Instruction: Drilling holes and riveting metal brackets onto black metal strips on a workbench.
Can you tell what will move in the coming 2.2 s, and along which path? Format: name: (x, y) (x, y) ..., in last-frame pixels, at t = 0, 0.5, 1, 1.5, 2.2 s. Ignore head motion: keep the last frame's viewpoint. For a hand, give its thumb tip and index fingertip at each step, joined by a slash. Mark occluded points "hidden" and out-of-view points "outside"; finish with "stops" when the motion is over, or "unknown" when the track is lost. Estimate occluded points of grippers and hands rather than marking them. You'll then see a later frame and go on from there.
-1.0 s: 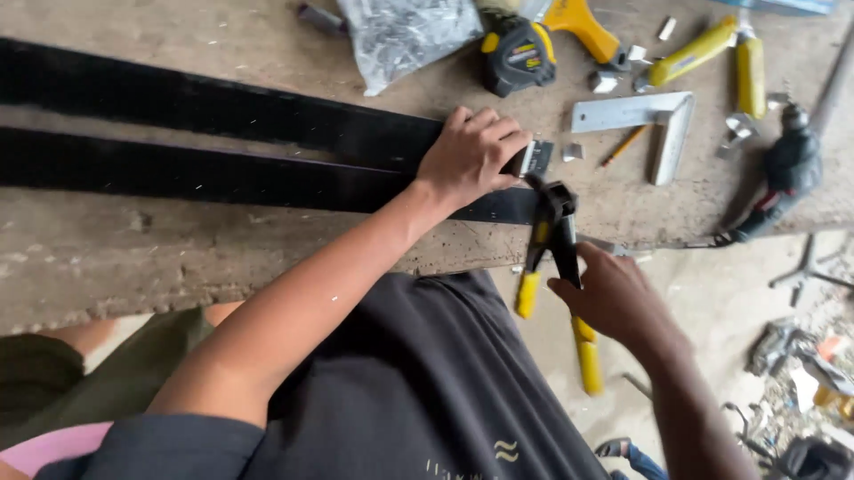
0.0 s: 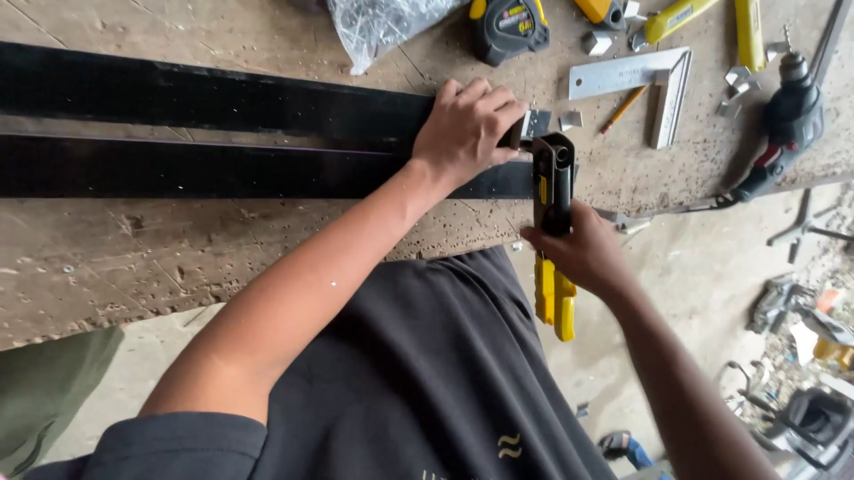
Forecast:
yellow-handled hand rivet gun: (555, 224) (569, 228) (555, 223) (580, 255) (690, 318)
left hand: (522, 153)/(525, 98) (519, 151)/(527, 95) (513, 148)/(521, 101) (502, 156)/(529, 107) (711, 255)/(712, 165)
right hand: (524, 227)/(540, 237) (549, 231)/(557, 240) (523, 220)/(544, 230) (553, 249)/(563, 268) (680, 352)/(680, 368)

